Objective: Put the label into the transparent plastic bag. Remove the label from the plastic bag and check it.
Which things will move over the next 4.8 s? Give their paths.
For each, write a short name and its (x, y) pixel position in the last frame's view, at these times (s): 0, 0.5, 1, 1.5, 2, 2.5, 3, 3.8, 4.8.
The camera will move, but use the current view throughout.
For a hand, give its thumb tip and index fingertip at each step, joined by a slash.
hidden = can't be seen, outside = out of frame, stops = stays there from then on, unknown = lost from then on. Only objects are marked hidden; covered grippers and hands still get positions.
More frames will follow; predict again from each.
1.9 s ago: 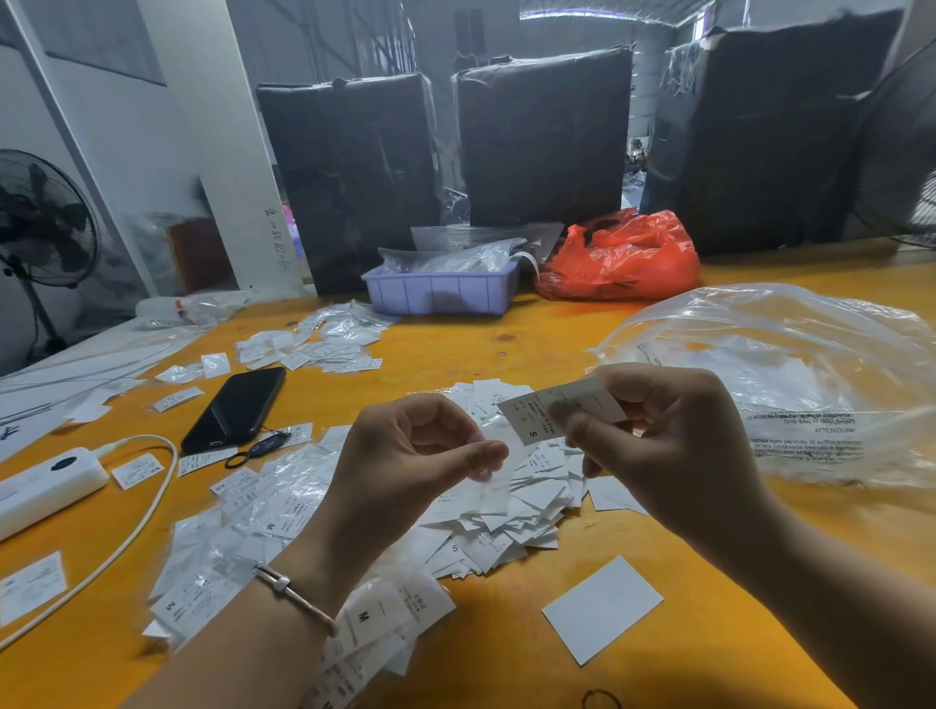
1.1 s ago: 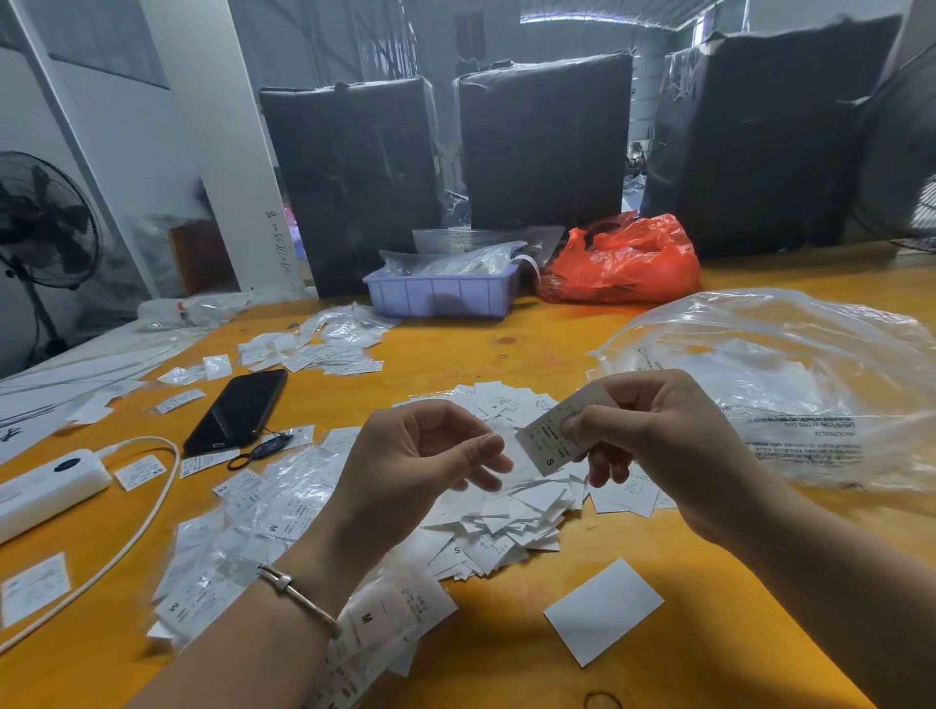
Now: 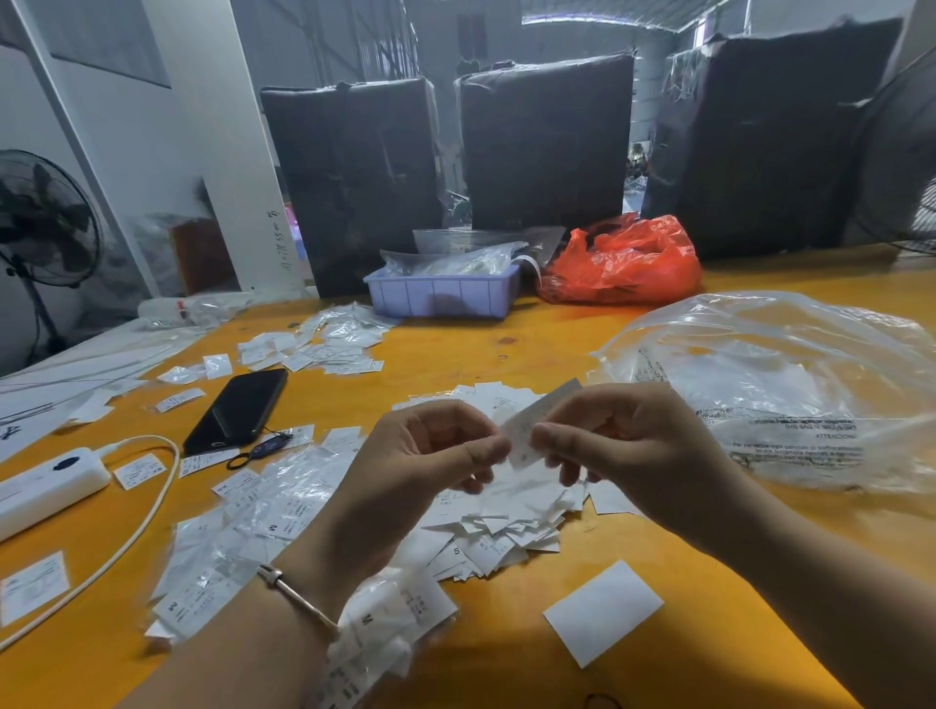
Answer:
white paper label, size S: (544, 422) (603, 352) (554, 416) (563, 434) (556, 474) (530, 494) (506, 500) (380, 511) hidden
small transparent plastic bag: (505, 479) (513, 481) (521, 486) (522, 491) (527, 508) (530, 494) (506, 497) (380, 511) hidden
left hand: (518, 451)/(505, 455) (508, 458)/(507, 451) (517, 467)/(514, 452) (518, 466)/(519, 458) (529, 485)/(528, 474) (520, 455)/(521, 458) (515, 451)/(515, 436) (370, 449)/(400, 467) (468, 460)/(490, 466)
right hand: (534, 435)/(535, 451) (592, 369)/(582, 317) (555, 411)/(558, 415) (565, 432)/(567, 434) (562, 461)/(557, 475) (541, 444)/(527, 442) (545, 453)/(537, 428) (695, 409)/(705, 397) (706, 392)/(700, 389)

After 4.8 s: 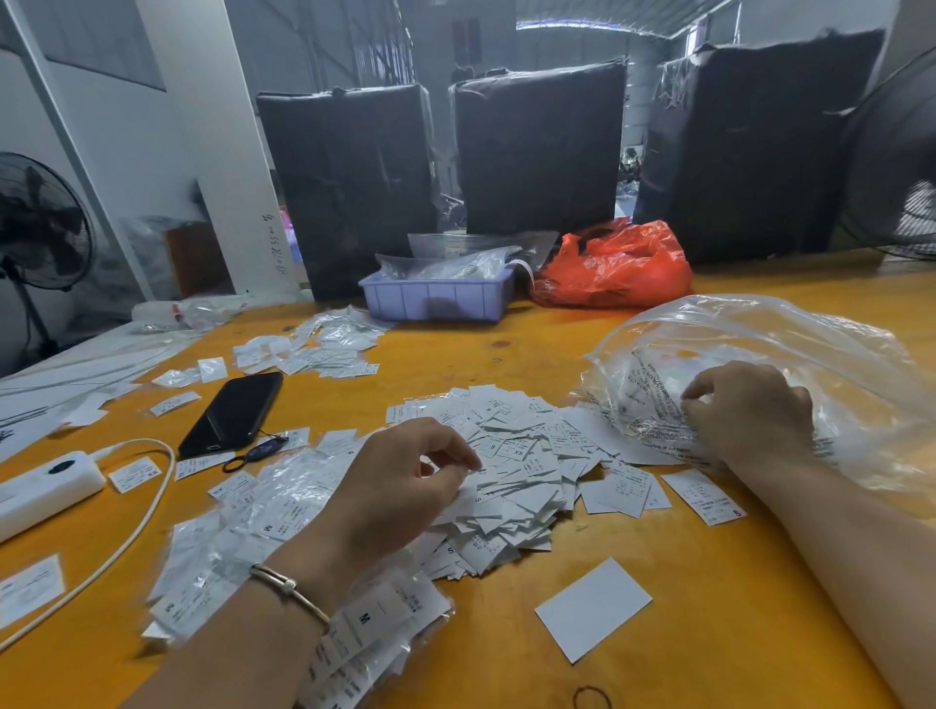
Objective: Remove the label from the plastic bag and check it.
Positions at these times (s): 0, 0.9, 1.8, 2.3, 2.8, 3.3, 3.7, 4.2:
small transparent plastic bag: hidden hidden hidden (634, 410) (513, 461) (485, 477) (453, 472) (459, 463)
white paper label, size XL: hidden hidden hidden hidden hidden hidden (537, 494) (540, 462)
left hand: (461, 462)/(483, 467) (463, 465)/(485, 469) (465, 464)/(487, 468) (486, 447)/(494, 445) (511, 460)/(501, 476) (487, 448)/(479, 459) (481, 445)/(461, 450) (469, 436)/(465, 446)
right hand: (694, 394)/(688, 391) (714, 325)/(716, 339) (730, 334)/(740, 353) (617, 367)/(608, 391) (529, 443)/(533, 400) (540, 447)/(538, 424) (526, 498)/(523, 493) (550, 439)/(547, 444)

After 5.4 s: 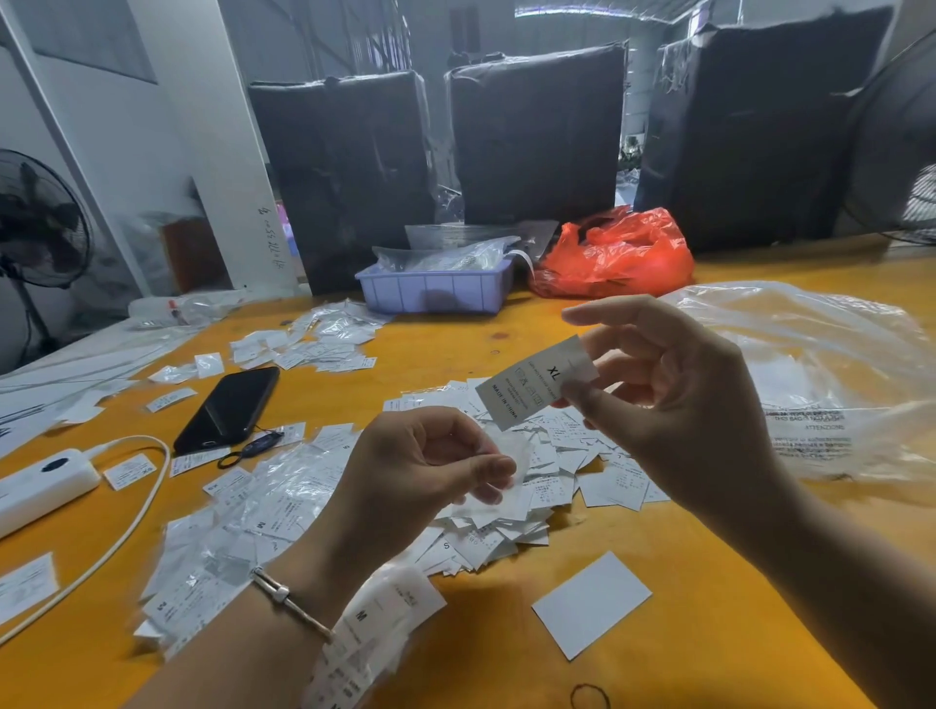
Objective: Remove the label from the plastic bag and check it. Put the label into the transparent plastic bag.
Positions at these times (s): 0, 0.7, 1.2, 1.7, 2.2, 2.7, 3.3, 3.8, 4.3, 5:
small transparent plastic bag: (497, 471) (496, 479) (491, 500) (488, 499) (386, 471) (371, 506) hidden hidden hidden hidden
white paper label, size XL: (535, 383) (530, 414) (516, 460) (489, 500) (386, 471) (371, 506) hidden hidden hidden hidden
small transparent plastic bag: hidden hidden hidden hidden hidden hidden (524, 474) (463, 468) (449, 468) (455, 467)
left hand: (512, 464)/(498, 460) (512, 461)/(502, 461) (516, 469)/(508, 471) (505, 459)/(504, 460) (408, 419)/(413, 427) (378, 440)/(370, 448) (523, 481)/(513, 403) (469, 429)/(474, 448) (460, 426)/(469, 437) (467, 462)/(475, 420)
right hand: (556, 378)/(563, 318) (554, 402)/(541, 365) (538, 443)/(522, 416) (529, 442)/(500, 443) (689, 406)/(673, 364) (696, 378)/(681, 392) (522, 471)/(511, 457) (513, 509)/(510, 468) (610, 376)/(615, 383) (592, 405)/(577, 393)

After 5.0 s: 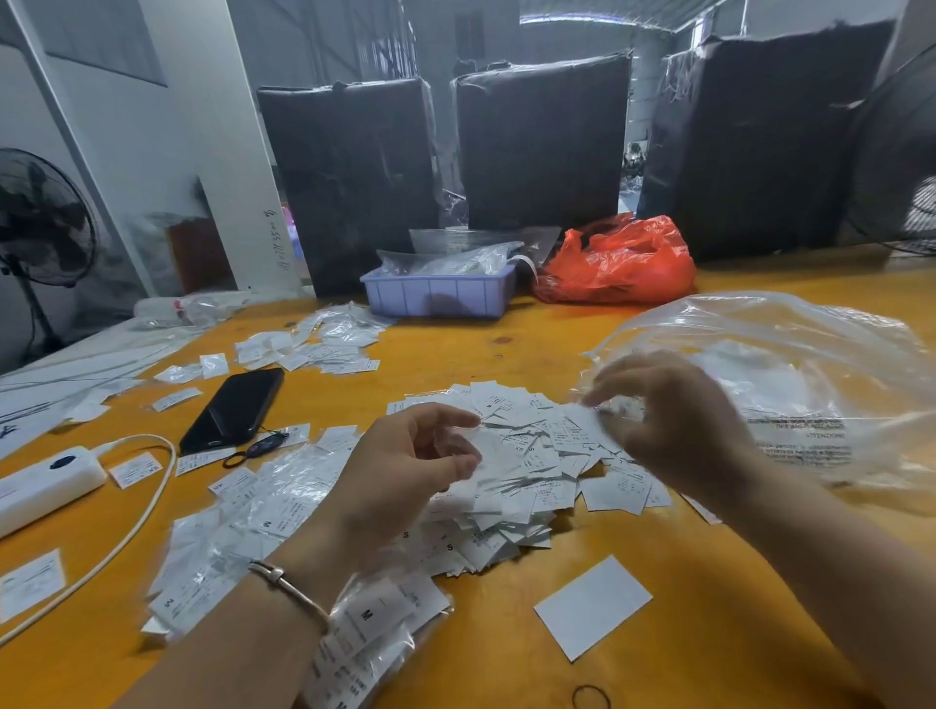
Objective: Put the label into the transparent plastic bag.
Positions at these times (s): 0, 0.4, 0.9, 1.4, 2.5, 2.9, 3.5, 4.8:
small transparent plastic bag: (459, 469) (448, 474) (458, 460) (456, 443) (496, 464) (503, 482) (507, 500) (494, 501)
white paper label, size S: hidden (532, 524) (530, 514) (563, 423) (547, 385) (522, 419) (526, 464) (493, 509)
left hand: (471, 464)/(480, 423) (475, 442)/(459, 435) (456, 431)/(473, 409) (440, 407)/(474, 404) (511, 458)/(502, 476) (522, 469)/(511, 493) (518, 485)/(516, 495) (509, 478)/(517, 448)
right hand: (595, 411)/(580, 398) (508, 540)/(499, 505) (513, 508)/(510, 502) (574, 390)/(572, 383) (546, 392)/(544, 395) (531, 413)/(534, 429) (527, 463)/(521, 461) (522, 480)/(507, 460)

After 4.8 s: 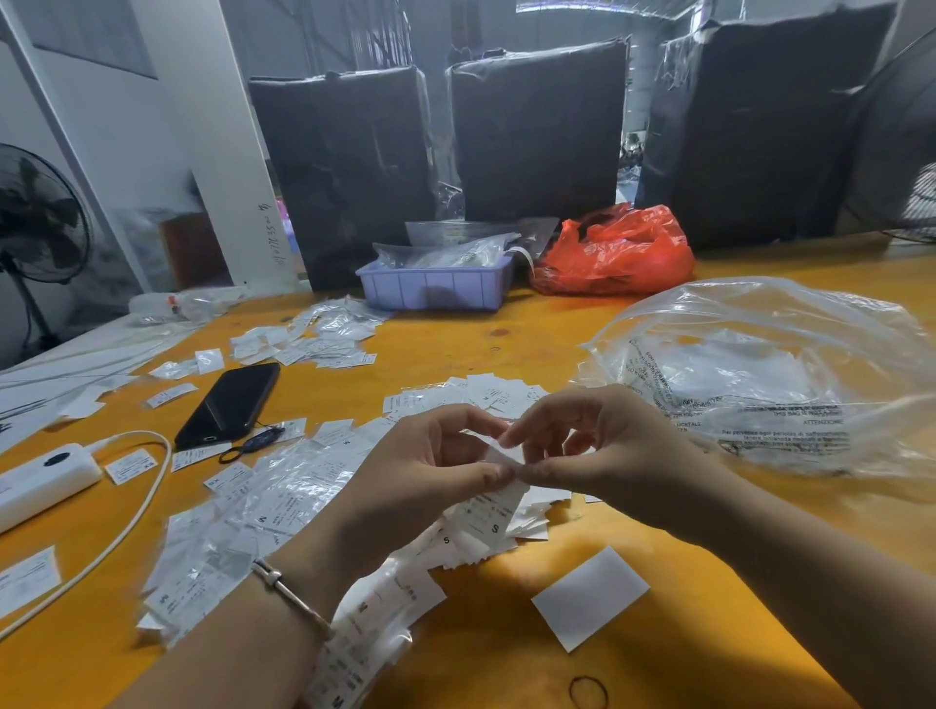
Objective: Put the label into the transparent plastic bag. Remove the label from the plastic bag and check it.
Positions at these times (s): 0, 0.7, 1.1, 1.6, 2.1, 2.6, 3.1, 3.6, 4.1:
small transparent plastic bag: (490, 494) (501, 476) (387, 474) (366, 506) hidden hidden hidden hidden hidden
white paper label, size S: (490, 501) (502, 485) (387, 474) (366, 506) hidden hidden hidden hidden hidden
small transparent plastic bag: hidden hidden hidden hidden (522, 462) (442, 464) (448, 460) (447, 462) (458, 463)
white paper label, size S: hidden hidden hidden hidden hidden hidden (489, 498) (533, 434) (550, 399)
left hand: (506, 470)/(514, 441) (513, 445)/(508, 423) (387, 426)/(410, 435) (347, 442)/(370, 441) (515, 452)/(507, 396) (454, 413)/(452, 423) (462, 419)/(456, 432) (469, 443)/(464, 413) (477, 442)/(477, 422)
right hand: (518, 472)/(504, 452) (528, 444)/(515, 429) (649, 379)/(619, 375) (707, 388)/(688, 399) (543, 438)/(532, 439) (516, 479)/(507, 454) (485, 485)/(480, 489) (555, 415)/(548, 414) (571, 408)/(576, 408)

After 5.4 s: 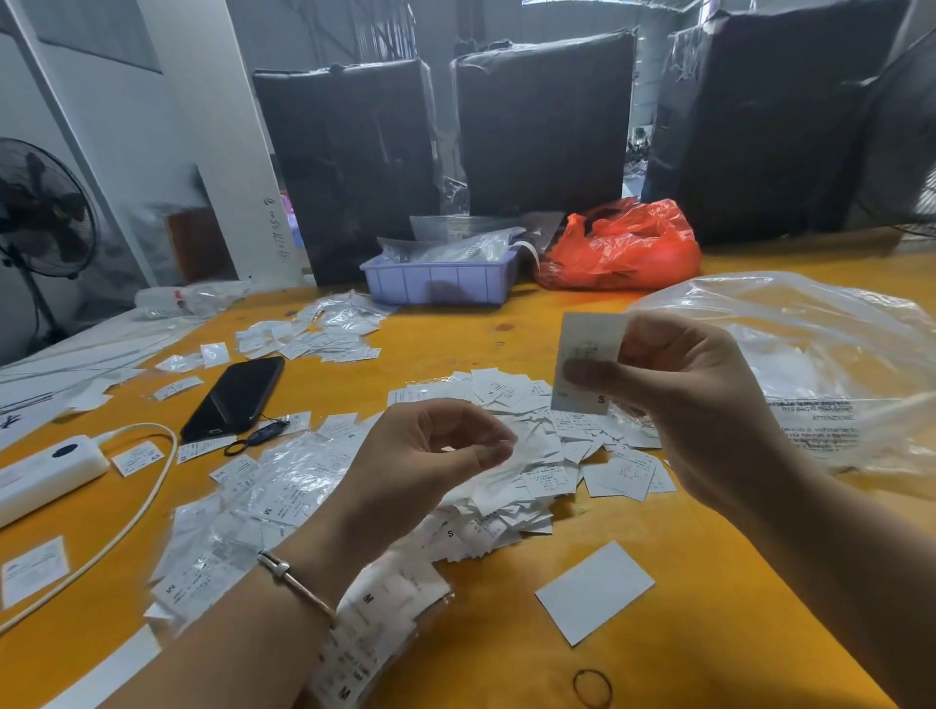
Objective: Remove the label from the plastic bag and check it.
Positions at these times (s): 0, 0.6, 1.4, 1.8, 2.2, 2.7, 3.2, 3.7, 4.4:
small transparent plastic bag: (497, 465) (497, 460) (496, 476) (498, 479) (503, 475) (508, 464) (518, 465) (502, 468) (409, 454)
white paper label, size S: (592, 363) (561, 401) (519, 430) (520, 441) (515, 457) (518, 450) (525, 461) (505, 468) (411, 452)
left hand: (514, 451)/(515, 440) (508, 437)/(509, 423) (514, 454)/(513, 435) (518, 459)/(511, 411) (519, 461)/(514, 413) (510, 425)/(509, 439) (489, 435)/(493, 451) (478, 418)/(485, 440) (417, 403)/(434, 403)
right hand: (577, 372)/(574, 352) (553, 404)/(562, 400) (543, 414)/(536, 383) (553, 404)/(524, 392) (534, 425)/(529, 409) (544, 417)/(541, 408) (541, 420)/(535, 411) (527, 439)/(519, 402) (549, 424)/(543, 354)

